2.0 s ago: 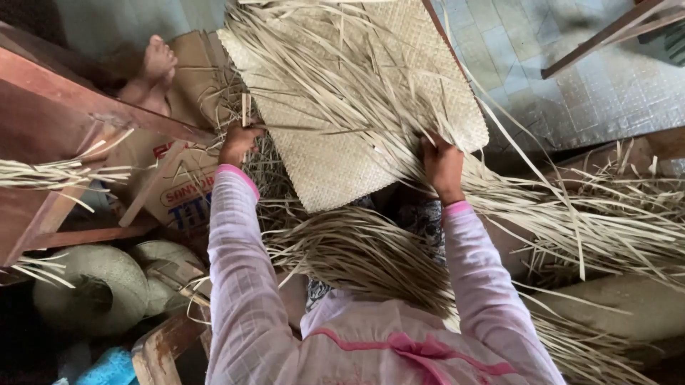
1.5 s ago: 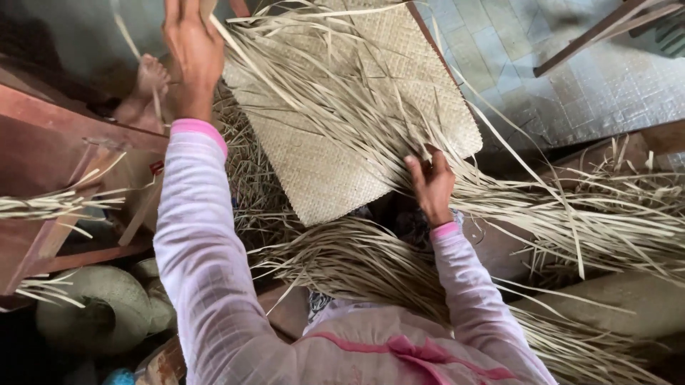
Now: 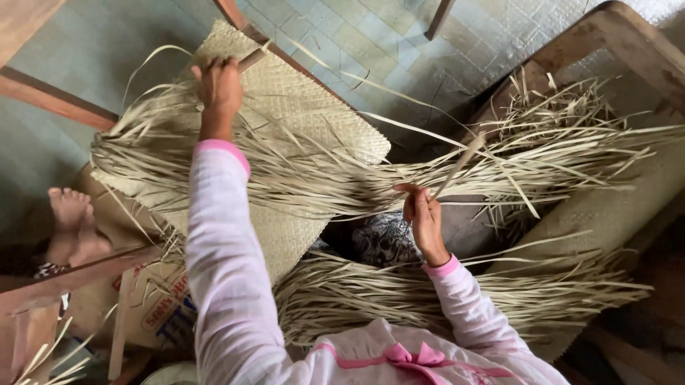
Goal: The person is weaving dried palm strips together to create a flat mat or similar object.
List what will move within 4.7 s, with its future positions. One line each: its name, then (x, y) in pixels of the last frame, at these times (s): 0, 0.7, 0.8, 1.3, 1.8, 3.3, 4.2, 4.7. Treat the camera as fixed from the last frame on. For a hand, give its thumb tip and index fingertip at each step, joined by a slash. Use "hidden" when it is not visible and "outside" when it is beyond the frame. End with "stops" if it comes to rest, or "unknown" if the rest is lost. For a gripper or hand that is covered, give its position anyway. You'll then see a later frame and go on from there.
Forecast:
flat bamboo scraper: (248, 61) (207, 257) (180, 266) (119, 241) hidden (353, 246) (136, 128) (120, 121)
single dried palm strip: (447, 179) (287, 144) (260, 156) (245, 182) (396, 157) (441, 201) hidden hidden
long bundle of dried palm strips: (369, 187) (331, 216) (331, 216) (331, 216) (331, 216) (331, 216) (345, 174) (348, 177)
left hand: (231, 72)/(234, 67) (195, 235)/(204, 225) (162, 242)/(170, 231) (96, 218)/(82, 221) (239, 155)/(246, 148) (367, 255)/(373, 247) (144, 140)/(137, 135) (123, 135)/(128, 133)
right hand: (426, 188)/(394, 187) (384, 156)/(344, 150) (373, 162)/(343, 164) (371, 136)/(361, 134) (345, 166)/(338, 159) (414, 216)/(398, 207) (305, 179)/(297, 162) (311, 177)/(314, 172)

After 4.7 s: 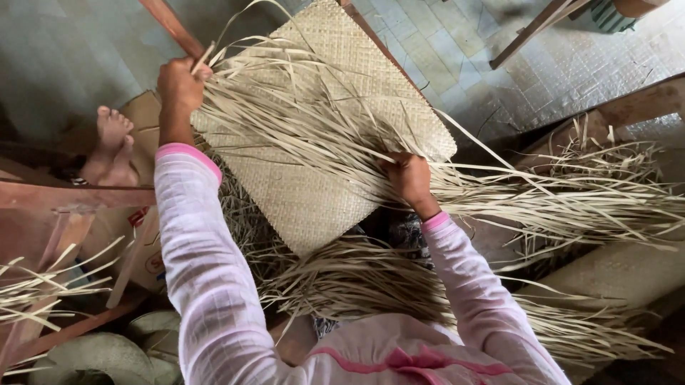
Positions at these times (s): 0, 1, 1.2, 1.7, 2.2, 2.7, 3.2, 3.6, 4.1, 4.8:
flat bamboo scraper: (202, 59) (409, 161) (385, 191) (263, 266) (316, 246) (402, 213) (421, 215) (373, 194) (266, 154) (433, 229)
single dried palm strip: hidden (475, 112) (471, 155) (451, 217) (328, 56) (413, 231) (425, 243) (406, 247) (372, 234) (443, 254)
long bundle of dried palm strips: (407, 171) (437, 192) stops
left hand: (201, 74)/(206, 73) (431, 179)/(433, 160) (386, 207)/(395, 199) (266, 272)/(264, 270) (71, 220)/(74, 213) (423, 210)/(405, 220) (434, 216)/(414, 223) (388, 187)/(374, 202) (276, 149)/(269, 165) (450, 240)/(424, 246)
right hand: (379, 162)/(382, 157) (459, 121)/(434, 107) (538, 129)/(530, 131) outside (486, 217)/(472, 191) (415, 237)/(414, 230) (421, 245)/(424, 252) (430, 277)/(426, 281) (478, 303)/(474, 308) (435, 258)/(439, 257)

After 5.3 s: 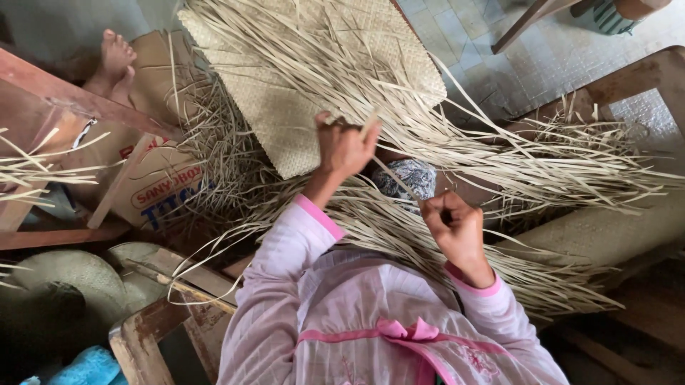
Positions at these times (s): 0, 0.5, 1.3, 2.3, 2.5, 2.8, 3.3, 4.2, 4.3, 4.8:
flat bamboo scraper: (369, 123) (331, 105) (410, 143) (276, 37) (401, 184) (434, 169) (434, 178) (252, 83) (257, 84) (151, 96)
single dried palm strip: (396, 179) (403, 159) (413, 170) (399, 157) (417, 179) (429, 186) (432, 196) (474, 190) (471, 174) (453, 173)
left hand: (383, 122)/(367, 144) (343, 103)/(331, 121) (425, 148)/(402, 162) (284, 26)/(270, 45) (425, 178)/(418, 171) (449, 167)/(427, 172) (449, 179)/(430, 183) (256, 91)/(264, 102) (275, 93)/(273, 94) (162, 100)/(141, 82)
right hand: (424, 206)/(423, 213) (471, 193)/(475, 183) (405, 176)/(410, 185) (427, 196)/(420, 193) (423, 175)/(418, 186) (420, 189)/(424, 199) (427, 197)/(426, 216) (532, 246)/(519, 232) (514, 226)/(505, 222) (492, 181)/(495, 178)

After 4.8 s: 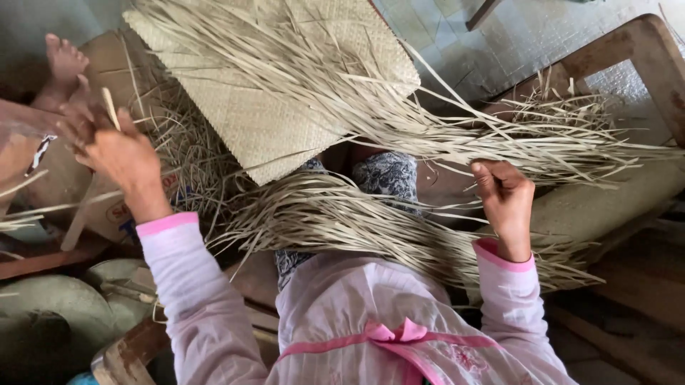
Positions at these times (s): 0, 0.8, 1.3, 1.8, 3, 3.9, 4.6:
flat bamboo scraper: (110, 109) (431, 148) (299, 110) (353, 114) (276, 80) (246, 64) (404, 174)
single dried palm strip: (433, 163) (437, 172) (402, 170) (360, 161) (376, 159) (356, 160) (402, 199)
left hand: (124, 112)/(97, 95) (444, 151)/(425, 155) (311, 106)/(306, 107) (370, 121)/(348, 132) (272, 78)/(288, 55) (257, 67)/(243, 87) (421, 174)/(403, 177)
right hand: (473, 168)/(475, 165) (430, 180)/(435, 180) (481, 201)/(482, 199) (420, 170)/(419, 152) (430, 205)/(428, 202) (414, 206)/(417, 194) (405, 198)/(405, 220)

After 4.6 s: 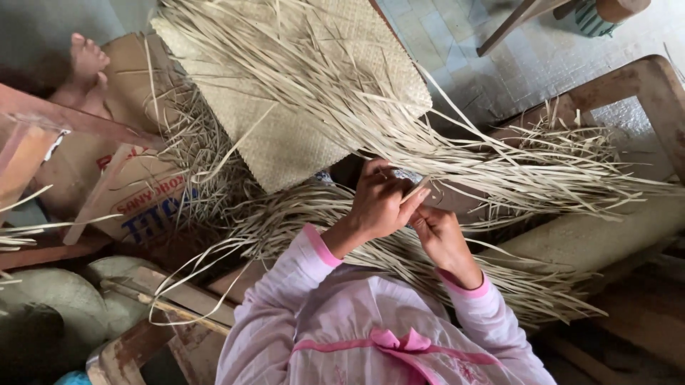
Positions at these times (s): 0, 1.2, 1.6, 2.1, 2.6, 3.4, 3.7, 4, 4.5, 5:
flat bamboo scraper: (414, 190) (296, 109) (343, 110) (347, 116) (407, 162) (410, 160) (339, 103) (235, 39) (217, 74) (247, 123)
single dried palm strip: (411, 214) (365, 188) (399, 165) (375, 167) (411, 186) (409, 187) (394, 168) (402, 153) (393, 159) (415, 171)
left hand: (431, 191)/(413, 193) (314, 108)/(297, 118) (353, 117)/(340, 133) (358, 119)/(342, 132) (429, 163)/(412, 164) (423, 158)/(404, 171) (357, 95)/(343, 120) (246, 22)/(232, 11) (243, 74)/(226, 46) (261, 131)/(253, 137)
right hand: (414, 213)/(413, 234) (425, 239)/(419, 243) (454, 178)/(473, 156) (403, 188)/(399, 190) (419, 192)/(415, 193) (414, 192)/(413, 202) (436, 203)/(435, 213) (464, 200)/(462, 197) (430, 169)/(423, 170) (450, 175)/(448, 177)

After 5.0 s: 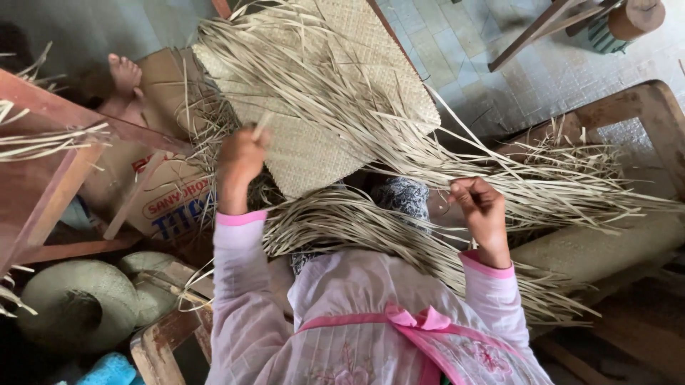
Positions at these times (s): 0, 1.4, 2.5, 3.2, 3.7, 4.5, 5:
flat bamboo scraper: (261, 126) (417, 167) (399, 129) (372, 121) (395, 159) (421, 172) (323, 113)
single dried palm strip: (417, 180) (415, 189) (423, 174) (389, 177) (411, 182) (417, 192) (418, 175)
left hand: (274, 134)/(266, 140) (427, 171)/(410, 181) (399, 138)/(388, 141) (385, 125)/(365, 130) (404, 150)/(400, 148) (429, 177)/(415, 178) (335, 115)/(329, 138)
right hand: (451, 186)/(449, 187) (408, 197)/(412, 201) (451, 189)/(455, 170) (411, 204)/(409, 209) (430, 186)/(422, 190) (410, 199)/(413, 210) (460, 203)/(450, 209)

